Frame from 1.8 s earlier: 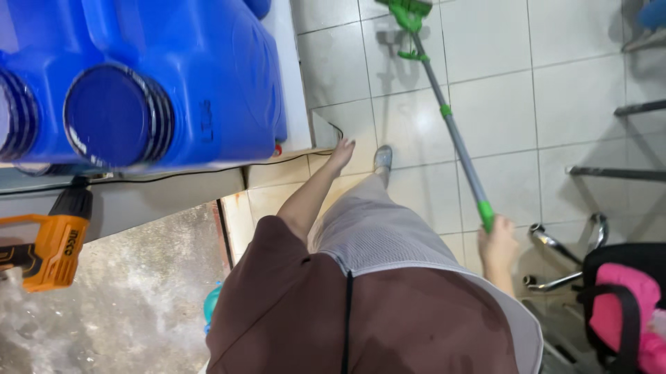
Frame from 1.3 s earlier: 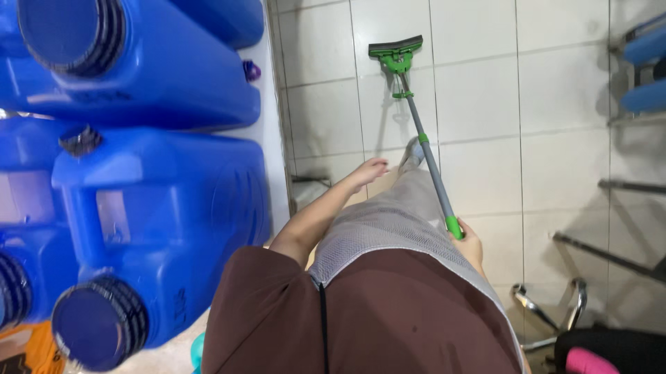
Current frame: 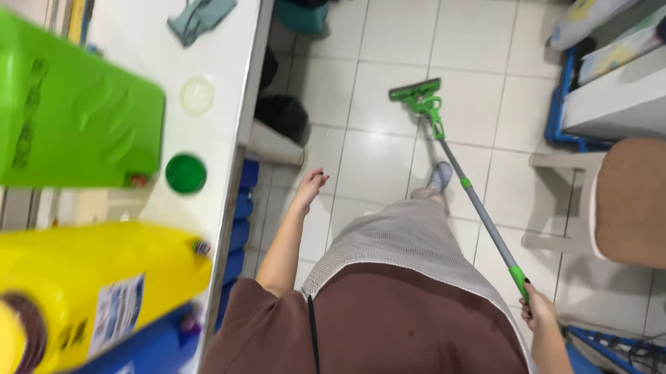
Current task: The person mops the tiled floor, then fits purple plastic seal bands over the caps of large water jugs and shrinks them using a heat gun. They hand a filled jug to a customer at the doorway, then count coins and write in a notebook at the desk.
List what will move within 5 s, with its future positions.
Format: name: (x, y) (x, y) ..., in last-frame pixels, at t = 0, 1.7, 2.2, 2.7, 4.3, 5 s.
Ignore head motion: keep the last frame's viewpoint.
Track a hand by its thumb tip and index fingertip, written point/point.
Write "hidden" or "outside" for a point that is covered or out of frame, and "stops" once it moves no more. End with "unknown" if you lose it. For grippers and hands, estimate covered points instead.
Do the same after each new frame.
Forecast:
green water jug: (73, 116) (73, 116) (73, 116) (73, 116) (69, 43) outside
dark green screw cap: (185, 173) (185, 173) (185, 173) (185, 173) (230, 194) outside
left hand: (324, 172)/(326, 164) (469, 45)/(452, 58) (401, 145)/(389, 154) (279, 155)/(251, 186) (229, 177)/(202, 189) (67, 5)/(12, 19)

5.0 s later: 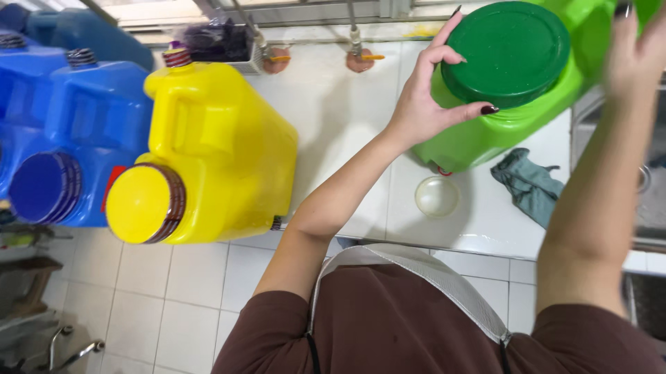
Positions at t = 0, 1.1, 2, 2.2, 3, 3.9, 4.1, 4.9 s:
green water jug: (510, 112) (445, 118) stops
dark green screw cap: (506, 54) (489, 30) (471, 10) (513, 12) (522, 40) hidden hidden hidden
translucent round inner lid: (437, 196) (593, 50) (506, 61) (532, 66) hidden hidden hidden hidden
white basket of purple seal bands: (216, 48) (216, 48) (216, 48) (216, 48) (216, 48) (189, 51) (193, 49) (221, 65)
left hand: (488, 110)/(457, 58) (478, 51)/outside (453, 47)/(412, 8) (488, 64)/(456, 16) (500, 92)/(479, 49) (189, 212)/(163, 201) (203, 227)/(179, 216) (200, 218)/(182, 209)
right hand: (623, 18)/outside (558, 102)/(553, 77) (526, 42)/(512, 2) (592, 1)/outside (580, 40)/(574, 4) (247, 92)/(238, 86) (233, 77)/(231, 75) (248, 114)/(250, 110)

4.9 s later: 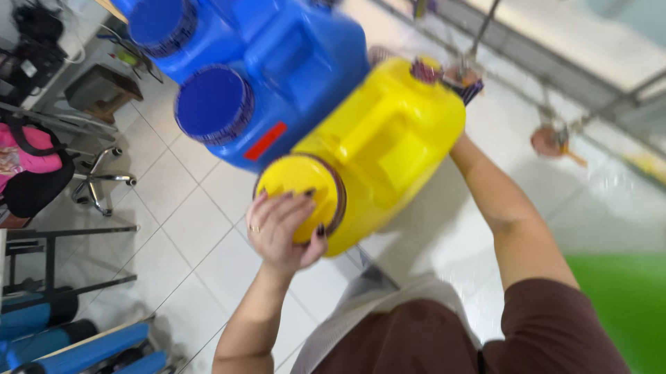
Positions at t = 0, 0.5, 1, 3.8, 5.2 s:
green water jug: (622, 306) (622, 306) (622, 306) (622, 306) outside
white basket of purple seal bands: (442, 81) (510, 155) (511, 168) stops
left hand: (317, 224)/(309, 207) (315, 208)/(306, 192) (321, 197)/(310, 183) outside (612, 104)/(618, 93)
right hand: (401, 115)/(404, 110) (501, 186)/(510, 179) (479, 137)/(478, 135) outside outside

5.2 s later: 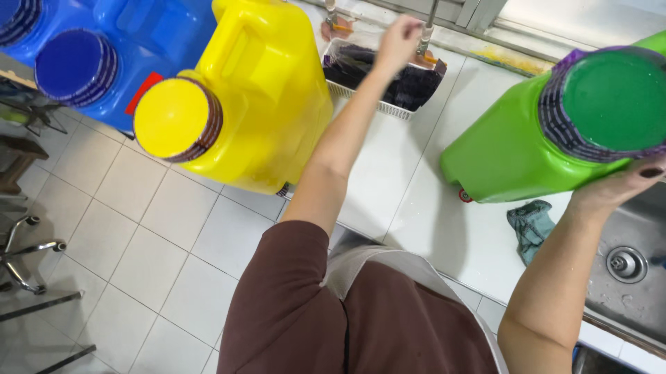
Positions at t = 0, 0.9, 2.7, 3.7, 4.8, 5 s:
green water jug: (536, 140) (545, 155) (506, 155) (514, 151) (512, 140) (516, 138)
small purple seal band: hidden hidden (436, 176) (449, 184) (444, 177) (444, 177)
left hand: (434, 10)/(435, 1) (381, 56)/(387, 40) (437, 171)/(442, 148) (443, 158)/(440, 161) (383, 64)/(382, 56) (373, 62)/(378, 55)
right hand: (664, 155)/(646, 126) (662, 186)/(642, 156) (572, 125)/(610, 111) (537, 122)/(578, 108) (555, 145)/(610, 124) (556, 152)/(612, 129)

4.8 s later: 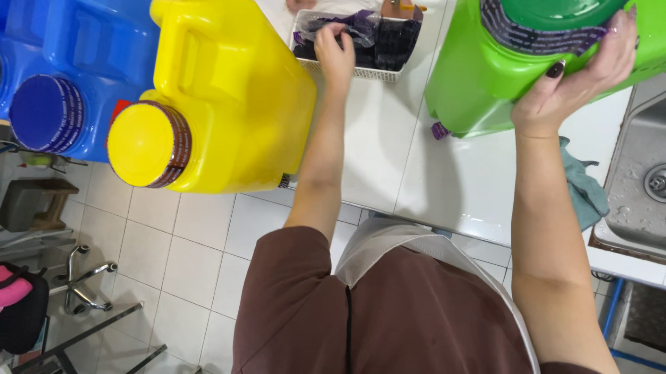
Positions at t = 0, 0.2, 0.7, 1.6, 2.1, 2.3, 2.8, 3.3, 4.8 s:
green water jug: (505, 73) (508, 70) (507, 71) (510, 71) (525, 72) (573, 35) (573, 35) (573, 35) (564, 27)
small purple seal band: hidden hidden hidden (340, 32) (414, 52) (470, 94) (545, 94) outside outside
left hand: (352, 22)/(348, 14) (342, 23)/(346, 13) (342, 33)/(342, 22) (351, 23)/(342, 14) (410, 51)/(414, 40) (454, 95)/(457, 86) (522, 97)/(522, 91) (509, 107)/(515, 91) outside
right hand: (553, 68)/(614, 27) (556, 75)/(617, 32) (560, 79)/(626, 34) (567, 72)/(629, 22) (554, 74)/(617, 43) (488, 103)/(506, 86) (559, 96)/(567, 93) outside outside

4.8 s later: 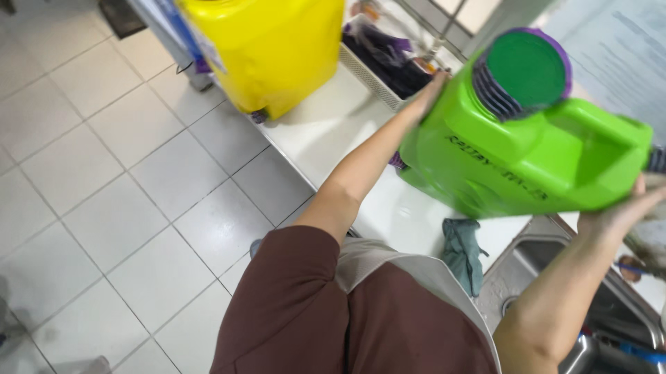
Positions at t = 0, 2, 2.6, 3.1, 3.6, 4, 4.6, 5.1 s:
green water jug: (515, 151) (271, 146) hidden hidden hidden hidden hidden hidden
left hand: (461, 48)/(474, 78) outside outside outside outside outside outside outside
right hand: outside/(633, 146) (61, 173)/(47, 178) outside outside outside outside outside outside

